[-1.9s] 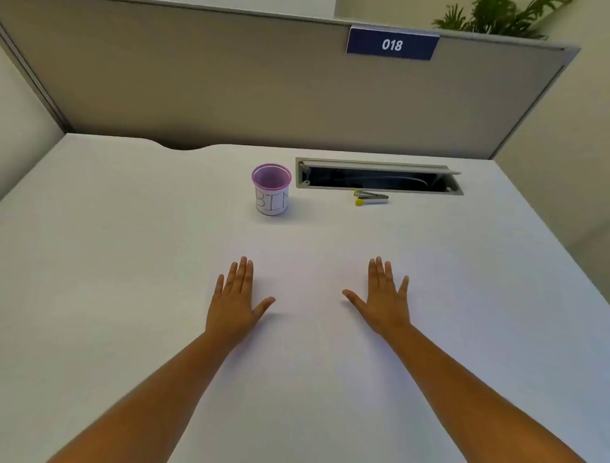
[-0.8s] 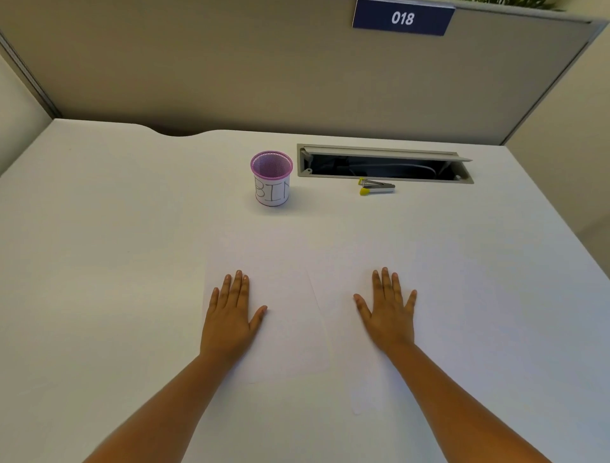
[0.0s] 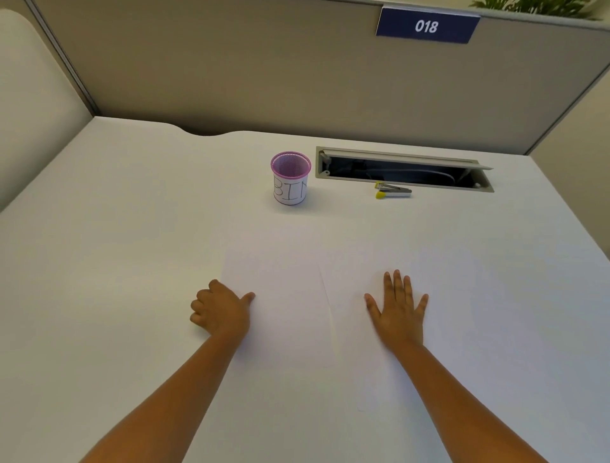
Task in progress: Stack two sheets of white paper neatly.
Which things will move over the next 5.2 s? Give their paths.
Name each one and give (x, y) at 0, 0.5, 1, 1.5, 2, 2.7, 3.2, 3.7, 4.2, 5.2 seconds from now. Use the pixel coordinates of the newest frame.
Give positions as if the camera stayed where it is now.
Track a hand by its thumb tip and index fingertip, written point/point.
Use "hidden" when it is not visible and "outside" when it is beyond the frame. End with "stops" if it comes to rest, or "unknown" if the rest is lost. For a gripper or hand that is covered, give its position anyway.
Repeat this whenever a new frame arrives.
white paper sheet: (282, 296) (286, 289) (283, 292) (279, 298) (280, 311) (268, 387) (259, 212) (335, 246) (337, 236) (310, 315)
white paper sheet: (381, 298) (381, 298) (381, 298) (382, 299) (363, 297) (305, 296) (329, 230) (335, 244) (337, 233) (310, 313)
left hand: (250, 294)/(216, 294) (231, 287)/(221, 294) (224, 287)/(229, 290) (222, 294)/(225, 291) (227, 306)/(230, 299) (251, 302)/(256, 286) (249, 253)/(259, 240) (271, 249)/(275, 237) (269, 257)/(277, 246) (256, 312)/(259, 299)
right hand: (371, 296)/(390, 272) (350, 291)/(365, 268) (338, 368)/(347, 326) (355, 365)/(356, 346) (335, 315)/(334, 305) (293, 330)/(312, 293) (377, 272)/(385, 247) (374, 282)/(383, 255) (382, 275)/(390, 255) (423, 337)/(434, 317)

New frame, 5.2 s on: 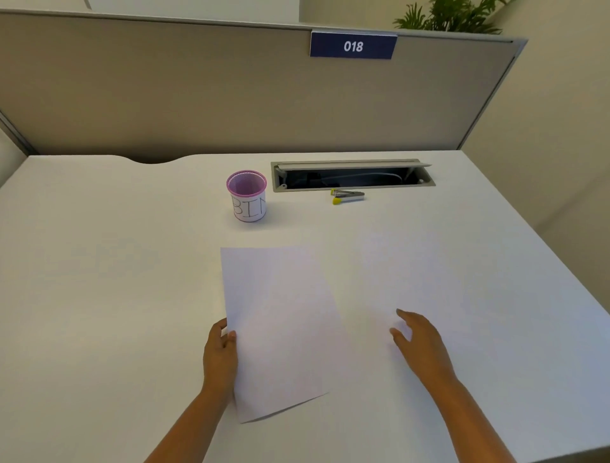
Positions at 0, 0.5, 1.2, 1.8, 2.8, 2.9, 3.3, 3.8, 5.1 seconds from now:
white paper sheet: (284, 327) (285, 326) (249, 391) (244, 403) hidden hidden hidden hidden hidden
white paper sheet: (419, 301) (413, 300) (287, 323) (285, 321) (294, 242) (289, 267) (292, 279) (290, 280) (308, 335)
left hand: (230, 332)/(231, 320) (229, 333)/(231, 320) (230, 330)/(234, 321) (236, 326)/(232, 319) (234, 277)/(239, 274) (239, 286)/(240, 275) (234, 271)/(228, 253) (220, 253)/(230, 244) (248, 292)/(259, 294)
right hand: (391, 327)/(398, 307) (385, 350)/(397, 322) (294, 429)/(271, 375) (256, 414)/(263, 382) (344, 270)/(351, 249) (338, 275)/(351, 251) (348, 274)/(367, 244) (356, 256)/(371, 231) (352, 288)/(347, 291)

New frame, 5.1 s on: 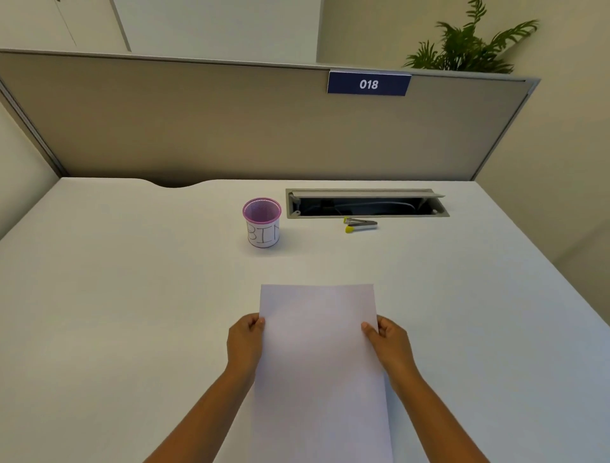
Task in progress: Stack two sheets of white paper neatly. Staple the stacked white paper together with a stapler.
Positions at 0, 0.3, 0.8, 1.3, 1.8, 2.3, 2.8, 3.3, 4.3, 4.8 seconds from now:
white paper sheet: (320, 374) (315, 370) (330, 341) (328, 351) (328, 360) (328, 364) (328, 368) (326, 371) stops
small yellow-tipped stapler: (360, 225) (360, 225) (353, 223) (335, 228) (314, 262) (304, 277) (299, 280) (297, 283) stops
left hand: (259, 321)/(270, 323) (266, 317)/(277, 320) (277, 312)/(288, 315) (277, 314)/(287, 316) (280, 310)/(290, 314) (281, 308)/(288, 312) (279, 308)/(286, 312) (278, 309)/(284, 313) (276, 313)/(285, 316) (276, 314)/(284, 318)
right hand: (364, 322)/(359, 324) (363, 284)/(369, 274) (351, 235)/(353, 213) (330, 234)/(328, 228) (306, 274)/(299, 265) (297, 293)/(290, 276) (292, 295)/(290, 280) (290, 297)/(288, 283) (288, 299)/(287, 288) (289, 301)/(287, 291)

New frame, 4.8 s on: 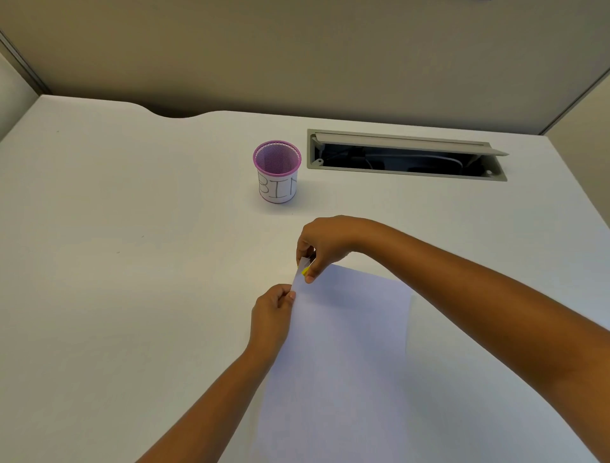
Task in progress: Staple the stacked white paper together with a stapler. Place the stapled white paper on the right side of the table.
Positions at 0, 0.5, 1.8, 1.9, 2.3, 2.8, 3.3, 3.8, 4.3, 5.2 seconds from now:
white paper sheet: (339, 363) (339, 364) (342, 366) (340, 366) (341, 367) (339, 365) (340, 358) (340, 341) (341, 340) (373, 405)
small yellow-tipped stapler: (310, 261) (309, 262) (308, 262) (307, 263) (313, 238) (358, 210) (373, 195) (390, 185) (393, 190) (412, 200)
left hand: (286, 289)/(296, 293) (302, 276)/(288, 264) (320, 267)/(307, 269) (321, 268)/(307, 266) (303, 275)/(304, 284) (302, 269)/(301, 285) (298, 272)/(297, 285) (294, 273)/(292, 284) (294, 270)/(297, 284) (357, 283)/(388, 291)
right hand: (303, 281)/(302, 264) (299, 279)/(298, 264) (299, 274)/(299, 260) (301, 274)/(299, 262) (303, 251)/(301, 241) (342, 217)/(350, 206) (361, 206)/(365, 190) (382, 197)/(384, 177) (383, 200)/(388, 170) (378, 294)/(383, 291)

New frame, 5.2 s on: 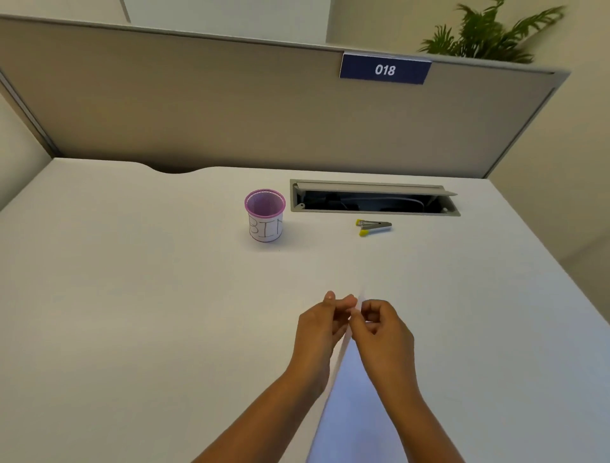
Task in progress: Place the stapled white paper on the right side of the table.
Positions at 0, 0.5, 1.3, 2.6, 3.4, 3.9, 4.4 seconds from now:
white paper sheet: (355, 401) (352, 332) (303, 393) (296, 370) (312, 354) (325, 272) (313, 313)
left hand: (335, 296)/(360, 301) (334, 203)/(336, 187) (325, 248)/(313, 248) (331, 257)/(316, 255) (296, 233)/(303, 242) (232, 179)/(253, 178) (211, 202)/(233, 199)
right hand: (353, 305)/(357, 303) (393, 256)/(382, 247) (336, 256)/(327, 261) (349, 258)/(338, 265) (360, 268)/(338, 279) (381, 347)/(356, 383) (361, 355)/(351, 329)

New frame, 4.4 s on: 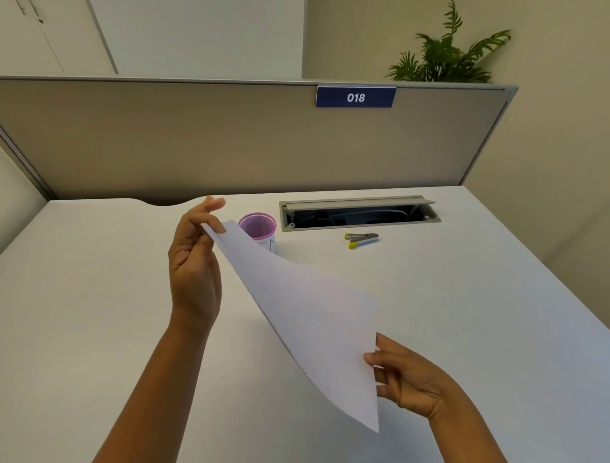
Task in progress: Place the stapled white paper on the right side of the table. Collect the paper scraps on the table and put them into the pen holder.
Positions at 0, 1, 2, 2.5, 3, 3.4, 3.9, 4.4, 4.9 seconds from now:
white paper sheet: (310, 320) (501, 272) (501, 267) stops
left hand: (210, 227)/(230, 222) (288, 353)/(297, 343) unknown
right hand: (359, 357)/(347, 335) (522, 327)/(526, 308) unknown

